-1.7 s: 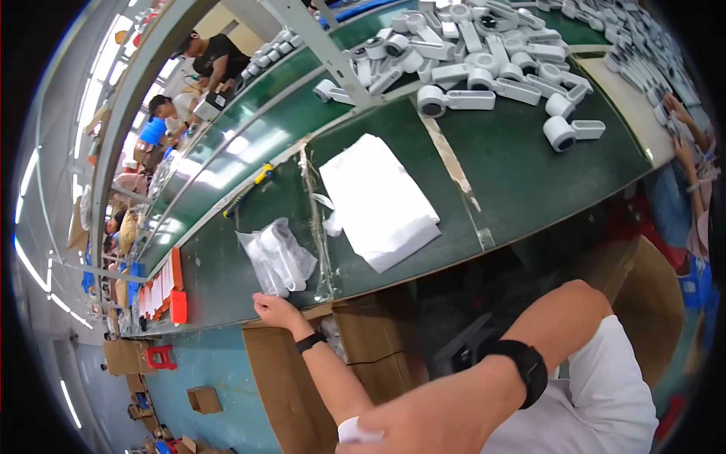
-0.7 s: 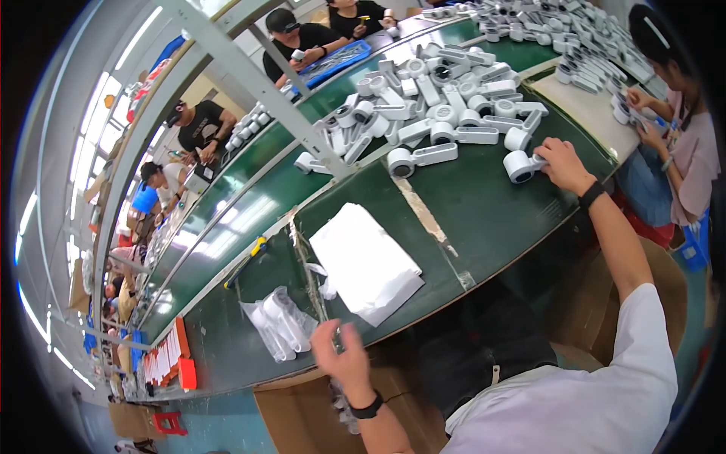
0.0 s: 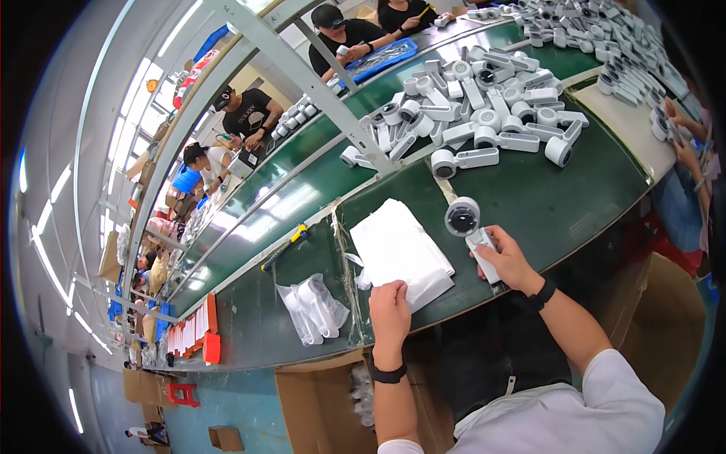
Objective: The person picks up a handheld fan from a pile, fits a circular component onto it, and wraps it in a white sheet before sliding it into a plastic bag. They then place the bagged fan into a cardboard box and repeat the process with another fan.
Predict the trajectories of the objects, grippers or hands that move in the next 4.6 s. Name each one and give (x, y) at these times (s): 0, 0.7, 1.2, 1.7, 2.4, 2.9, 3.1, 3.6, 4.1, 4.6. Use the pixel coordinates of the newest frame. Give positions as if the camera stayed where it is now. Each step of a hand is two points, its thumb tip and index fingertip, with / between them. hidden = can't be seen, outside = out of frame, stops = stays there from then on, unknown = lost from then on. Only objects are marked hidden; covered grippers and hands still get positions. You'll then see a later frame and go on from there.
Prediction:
white handheld fan: (473, 235) (448, 240) (458, 234) (466, 304) (443, 270) (427, 288) (392, 294) (273, 340) (287, 316) (289, 321)
translucent plastic bag: (406, 270) (416, 271) (417, 271) (430, 265) (443, 272) (430, 288) (412, 293) (274, 339) (287, 314) (288, 322)
left hand: (405, 288)/(402, 283) (413, 279)/(415, 277) (400, 280)/(402, 274) (422, 268)/(422, 264) (468, 297)/(463, 294) (447, 307)/(442, 286) (415, 314)/(415, 294) (289, 347)/(284, 352) (294, 320)/(281, 323) (367, 299)/(370, 298)
right hand: (478, 247)/(476, 236) (441, 271)/(448, 248) (450, 267)/(460, 243) (492, 313)/(471, 250) (455, 292)/(460, 246) (444, 302)/(445, 274) (452, 281)/(448, 278) (488, 256)/(488, 256) (488, 258)/(488, 259) (512, 245)/(509, 242)

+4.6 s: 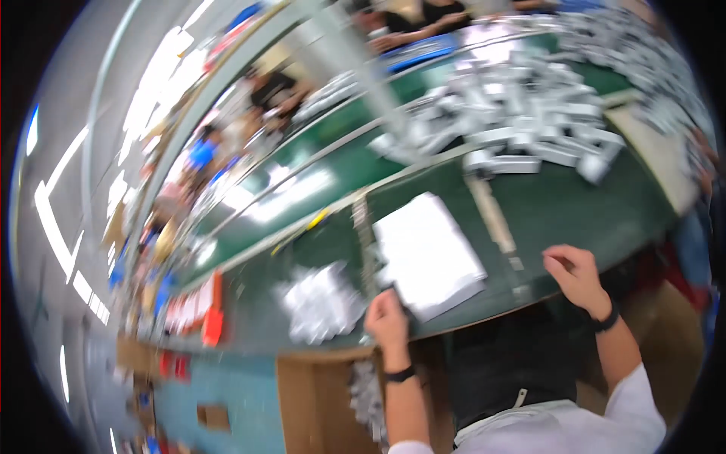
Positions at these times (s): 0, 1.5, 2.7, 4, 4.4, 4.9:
white handheld fan: (599, 162) (551, 232) (538, 241) (463, 232) (469, 223) (498, 307)
translucent plastic bag: hidden (427, 260) (427, 260) (440, 272) (444, 268) (466, 267)
left hand: (388, 294)/(391, 294) (462, 290)/(456, 280) (446, 275)/(444, 270) (424, 266)/(420, 255) (433, 268)/(430, 258) (449, 261)/(451, 256)
right hand: (549, 260)/(546, 256) (555, 244)/(556, 235) (541, 251)/(541, 242) (459, 274)/(476, 238) (473, 260)/(483, 226) (517, 321)/(516, 254)

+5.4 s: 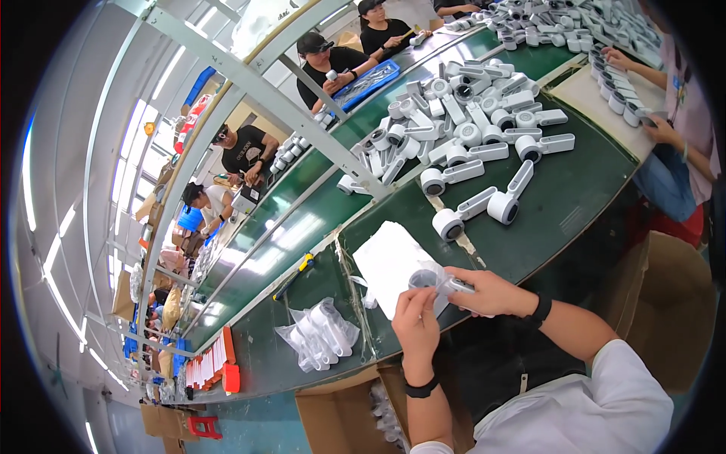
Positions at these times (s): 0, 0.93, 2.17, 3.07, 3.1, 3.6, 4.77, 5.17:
white handheld fan: (439, 281) (394, 298) (292, 352) (294, 350) (294, 353) hidden hidden hidden
translucent plastic bag: (424, 281) (403, 296) (289, 353) (291, 352) (290, 355) hidden hidden hidden
bunch of bagged white fans: (321, 334) (321, 334) (321, 334) (308, 337) (307, 340) outside hidden hidden
left hand: (429, 293)/(428, 289) (414, 325)/(415, 309) (341, 333)/(312, 344) (331, 342)/(319, 348) (331, 344)/(318, 350) outside outside (316, 428)/(321, 426)
right hand: (452, 298)/(445, 271) (442, 294)/(438, 287) (459, 302)/(459, 298) (467, 294)/(468, 292) (469, 292)/(469, 291) (522, 289)/(520, 291) (540, 231)/(534, 227) (518, 264)/(514, 275)

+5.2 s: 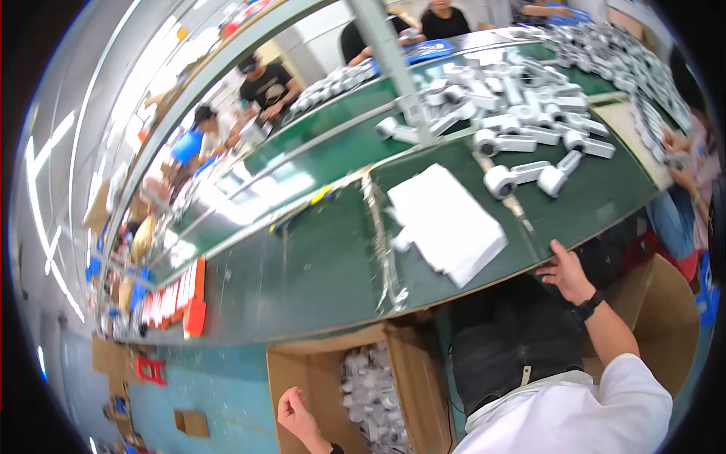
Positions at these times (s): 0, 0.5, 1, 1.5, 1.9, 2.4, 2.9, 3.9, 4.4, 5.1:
white handheld fan: (558, 174) (558, 174) (561, 193) (540, 200) (537, 204) (531, 204) (528, 203) (525, 203) (529, 206) (511, 221)
left hand: (293, 393)/(298, 391) (379, 267)/(383, 269) (389, 271)/(391, 273) (395, 272)/(395, 273) (394, 270)/(393, 270) (476, 277)/(469, 260) (477, 272)/(472, 257) (443, 247)/(439, 239) (470, 249)/(456, 233) (486, 257)/(472, 244)
right hand: (553, 241)/(543, 255) (578, 195)/(580, 183) (579, 194)/(572, 181) (546, 215)/(541, 204) (540, 219)/(534, 209) (536, 221)/(531, 208) (534, 222)/(528, 209) (532, 223)/(526, 209) (531, 236)/(525, 216) (506, 248)/(507, 229)

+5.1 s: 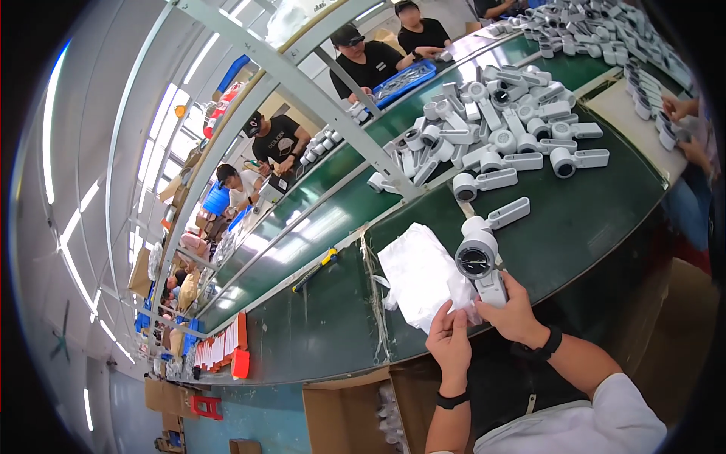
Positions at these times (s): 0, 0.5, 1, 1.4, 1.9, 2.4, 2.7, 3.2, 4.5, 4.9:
white handheld fan: (484, 275) (476, 282) (487, 274) (501, 268) (503, 271) (497, 348) (485, 332) (476, 296) (334, 324) (339, 320)
translucent plastic bag: (432, 283) (427, 280) (431, 281) (438, 286) (443, 291) (448, 290) (445, 296) (455, 290) (334, 323) (339, 320)
left hand: (461, 312)/(449, 299) (463, 312)/(449, 298) (458, 319)/(450, 305) (431, 322)/(428, 308) (427, 306)/(429, 299) (445, 292)/(452, 288) (450, 303)/(457, 302) (472, 305)/(470, 297) (343, 335)/(322, 337) (405, 330)/(385, 326)
right hand: (477, 304)/(482, 282) (472, 313)/(478, 286) (476, 309)/(483, 290) (485, 302)/(493, 286) (483, 309)/(490, 288) (519, 357)/(502, 300) (506, 342)/(479, 312) (488, 317)/(486, 279) (501, 288)/(503, 286) (505, 281)/(506, 274)

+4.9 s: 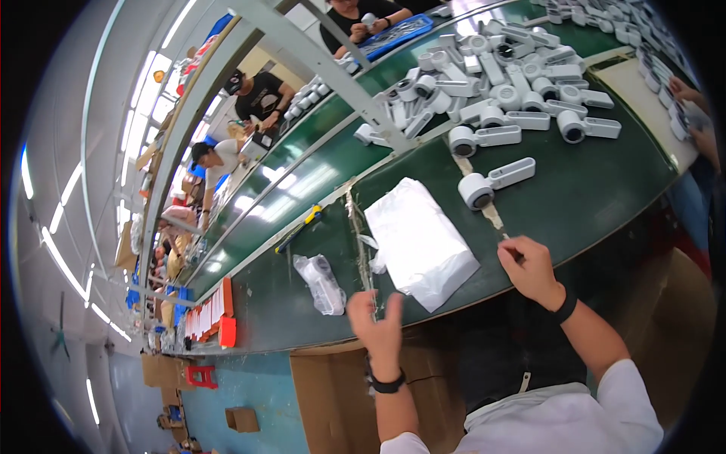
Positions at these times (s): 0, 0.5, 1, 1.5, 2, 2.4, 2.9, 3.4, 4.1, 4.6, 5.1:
white handheld fan: (492, 183) (490, 194) (489, 223) (490, 245) (474, 313) (466, 297) (483, 232) (499, 256) (481, 286) (470, 274) (463, 266)
translucent plastic bag: (422, 244) (422, 244) (421, 243) (426, 251) (429, 246) (422, 245) (425, 248) (434, 249) (433, 253) (451, 265) (460, 272)
left hand: (394, 299)/(371, 294) (451, 288)/(446, 283) (435, 276)/(433, 269) (424, 267)/(421, 263) (417, 258)/(416, 255) (437, 270)/(434, 264) (407, 275)/(413, 276) (427, 265)/(433, 263) (440, 273)/(441, 270) (467, 284)/(464, 278) (447, 309)/(444, 297)
right hand: (504, 249)/(506, 242) (513, 201)/(504, 183) (480, 254)/(489, 227) (478, 277)/(483, 255) (488, 326)/(476, 288) (473, 321)/(467, 269) (468, 269)/(470, 253) (493, 289)/(498, 256) (493, 299)/(480, 268) (477, 292)/(474, 259) (470, 279)/(464, 265)

